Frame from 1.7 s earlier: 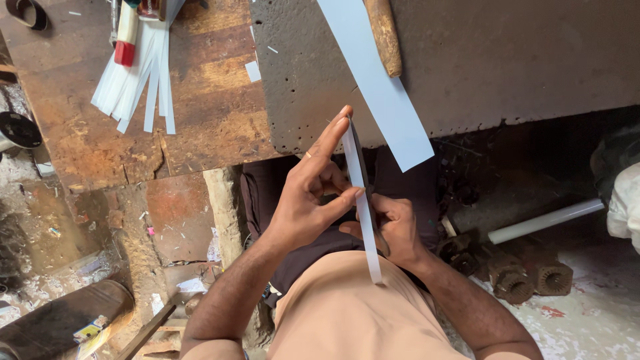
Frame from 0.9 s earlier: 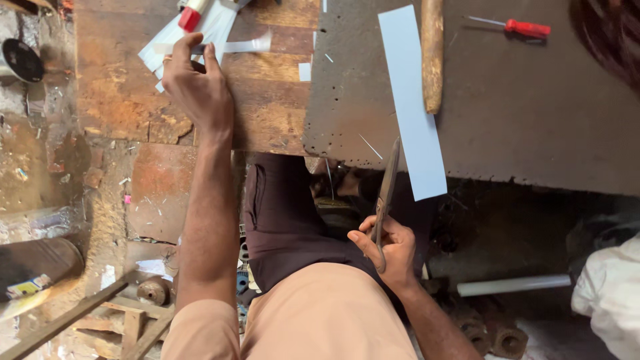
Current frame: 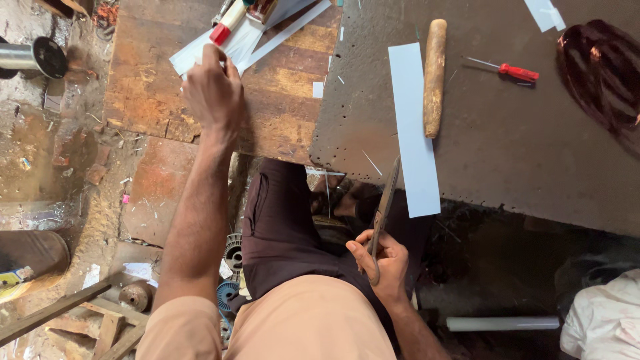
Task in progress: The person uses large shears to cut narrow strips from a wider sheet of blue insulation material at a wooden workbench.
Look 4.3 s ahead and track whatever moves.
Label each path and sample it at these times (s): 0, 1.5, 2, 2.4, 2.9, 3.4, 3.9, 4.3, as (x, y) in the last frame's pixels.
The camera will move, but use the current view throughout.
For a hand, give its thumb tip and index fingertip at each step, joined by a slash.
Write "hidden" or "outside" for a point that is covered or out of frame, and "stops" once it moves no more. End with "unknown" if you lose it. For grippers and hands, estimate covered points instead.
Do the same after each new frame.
large metal shears: (381, 217) (401, 220) (450, 253) (392, 242) (377, 256) (372, 243) stops
wide blue insulation sheet: (414, 130) (414, 130) (413, 126) (395, 132) (401, 128) stops
left hand: (227, 57)/(221, 60) (342, 131)/(345, 120) (415, 200)/(417, 189) (373, 201)/(377, 183) (382, 192)/(385, 169) (378, 198)/(384, 170) stops
right hand: (352, 244)/(356, 243) (363, 244)/(367, 240) (399, 256)/(406, 253) (365, 266)/(367, 271) (352, 293)/(357, 285) (346, 272)/(357, 270) stops

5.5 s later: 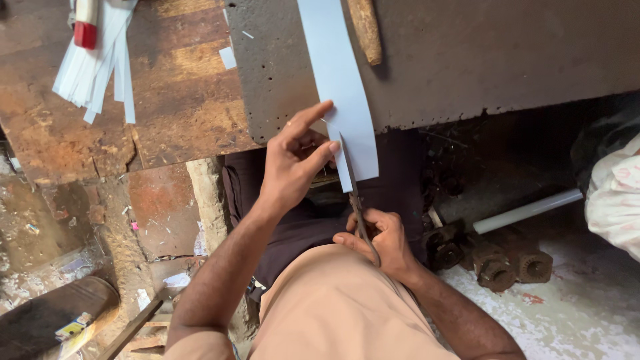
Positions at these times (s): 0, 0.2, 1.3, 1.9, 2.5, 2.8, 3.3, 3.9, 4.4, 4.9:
large metal shears: (357, 200) (359, 198) (359, 194) (356, 191) (357, 188) (358, 187) (360, 186) stops
wide blue insulation sheet: (338, 82) (342, 85) (352, 96) (350, 90) (349, 93) (351, 97) (355, 98) (357, 109) (358, 113) (360, 119)
left hand: (337, 152)/(328, 106) (343, 158)/(332, 104) (341, 148)/(333, 98) (343, 161)/(333, 103) (338, 145)/(330, 95) (342, 159)/(331, 98) (347, 173)/(338, 109) (342, 157)/(331, 95) (345, 162)/(336, 98) (344, 151)/(333, 90)

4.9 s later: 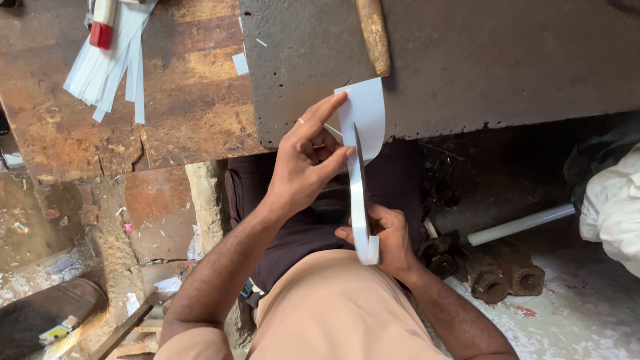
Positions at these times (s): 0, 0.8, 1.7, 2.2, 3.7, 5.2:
large metal shears: (365, 188) (360, 156) (391, 30) (404, 21) (407, 21) (343, 195)
wide blue insulation sheet: (369, 122) (367, 109) (354, 67) stops
narrow blue insulation strip: hidden hidden (376, 80) (370, 75) (342, 29) (294, 67)
left hand: (348, 154)/(341, 95) (348, 160)/(336, 84) (309, 87)/(304, 73) (340, 143)/(344, 135) (370, 108)/(368, 73) (318, 149)/(312, 106)
right hand: (339, 232)/(353, 231) (335, 207)/(350, 194) (324, 82)/(341, 63) (354, 66)/(364, 54) (383, 61)/(405, 39) (325, 234)/(340, 225)

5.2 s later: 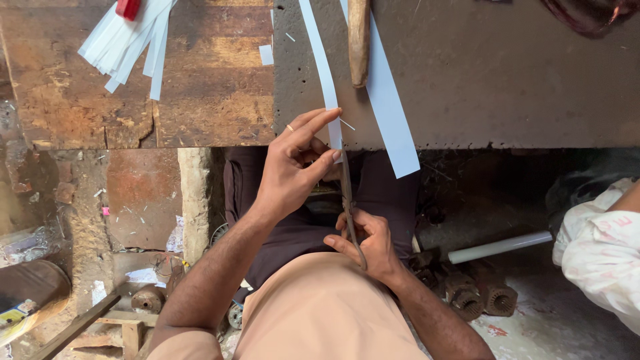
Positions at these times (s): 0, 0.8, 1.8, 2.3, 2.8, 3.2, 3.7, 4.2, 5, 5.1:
large metal shears: (348, 203) (349, 201) (353, 196) (357, 196) (360, 193) (361, 192) (365, 188) (360, 181) stops
narrow blue insulation strip: (324, 72) (332, 68) (350, 79) (368, 100) (379, 112) (380, 104) (385, 113) (238, 40) (156, 19) (155, 6)
left hand: (335, 155)/(336, 113) (335, 156)/(335, 111) (347, 178)/(339, 114) (350, 164)/(345, 103) (353, 176)/(348, 111) (355, 185)/(350, 114) (359, 194)/(352, 116) (236, 86)/(236, 43) (217, 34)/outside (217, 30)/outside
right hand: (327, 239)/(341, 232) (329, 238)/(343, 232) (332, 229)/(347, 222) (334, 229)/(349, 217) (336, 227)/(354, 220) (336, 223)/(355, 217) (341, 212)/(349, 209) (339, 214)/(350, 215) stops

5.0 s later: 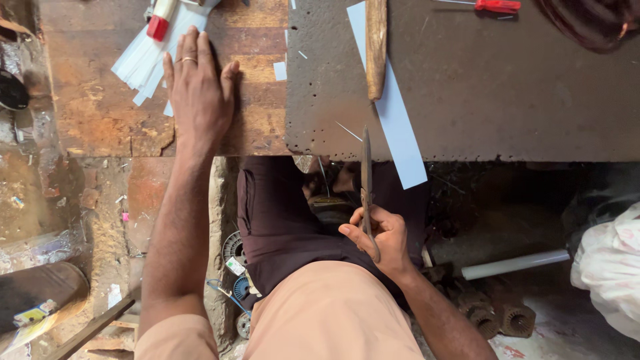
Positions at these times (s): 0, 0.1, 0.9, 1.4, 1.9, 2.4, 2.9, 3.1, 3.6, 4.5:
large metal shears: (367, 195) (368, 194) (431, 209) (361, 161) (379, 165) (407, 120) (392, 146) (394, 158) (361, 224) (354, 218)
wide blue insulation sheet: (391, 100) (391, 100) (376, 100) (358, 114) (355, 113) (341, 122) (329, 103) (329, 92) (339, 87) (343, 96)
narrow blue insulation strip: (182, 45) (182, 34) (191, 65) stops
thick wooden stick: (376, 42) (376, 42) (376, 42) (376, 49) (361, 52) (384, 61) (392, 61) (389, 40) stops
left hand: (235, 58)/(197, 27) (236, 54)/(196, 23) (383, 175)/(387, 163) (344, 188)/(347, 162) (343, 188)/(347, 159) (328, 194)/(331, 162) (331, 184)/(329, 150) (335, 169)/(334, 136) (343, 167)/(340, 120) (343, 173)/(343, 126)
right hand: (344, 226)/(353, 227) (344, 227)/(353, 228) (385, 220)/(393, 218) (353, 192)/(358, 199) (367, 193)/(372, 199) (389, 141)/(387, 149) (371, 169)/(373, 175) (366, 194)/(370, 194) (340, 262)/(349, 250) (333, 254)/(347, 248)

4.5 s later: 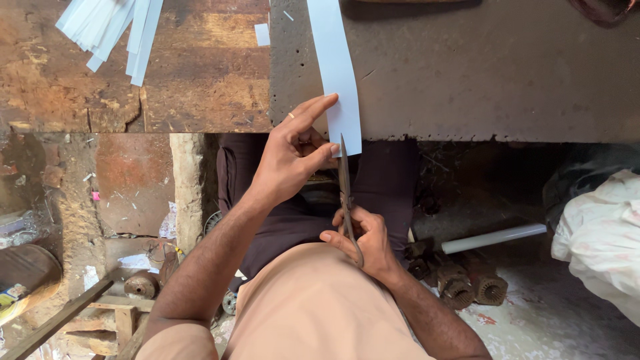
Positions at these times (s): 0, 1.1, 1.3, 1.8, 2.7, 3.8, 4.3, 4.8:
large metal shears: (346, 198) (348, 191) (347, 191) (352, 192) (353, 191) stops
wide blue insulation sheet: (336, 62) (339, 69) (337, 67) (346, 80) (343, 79) (349, 102) (346, 92) (352, 99)
left hand: (335, 151)/(336, 97) (339, 160)/(336, 105) (340, 162)/(335, 107) (339, 150)/(336, 90) (343, 166)/(338, 107) (344, 169)/(343, 106) (338, 145)/(333, 83) (343, 160)/(344, 98)

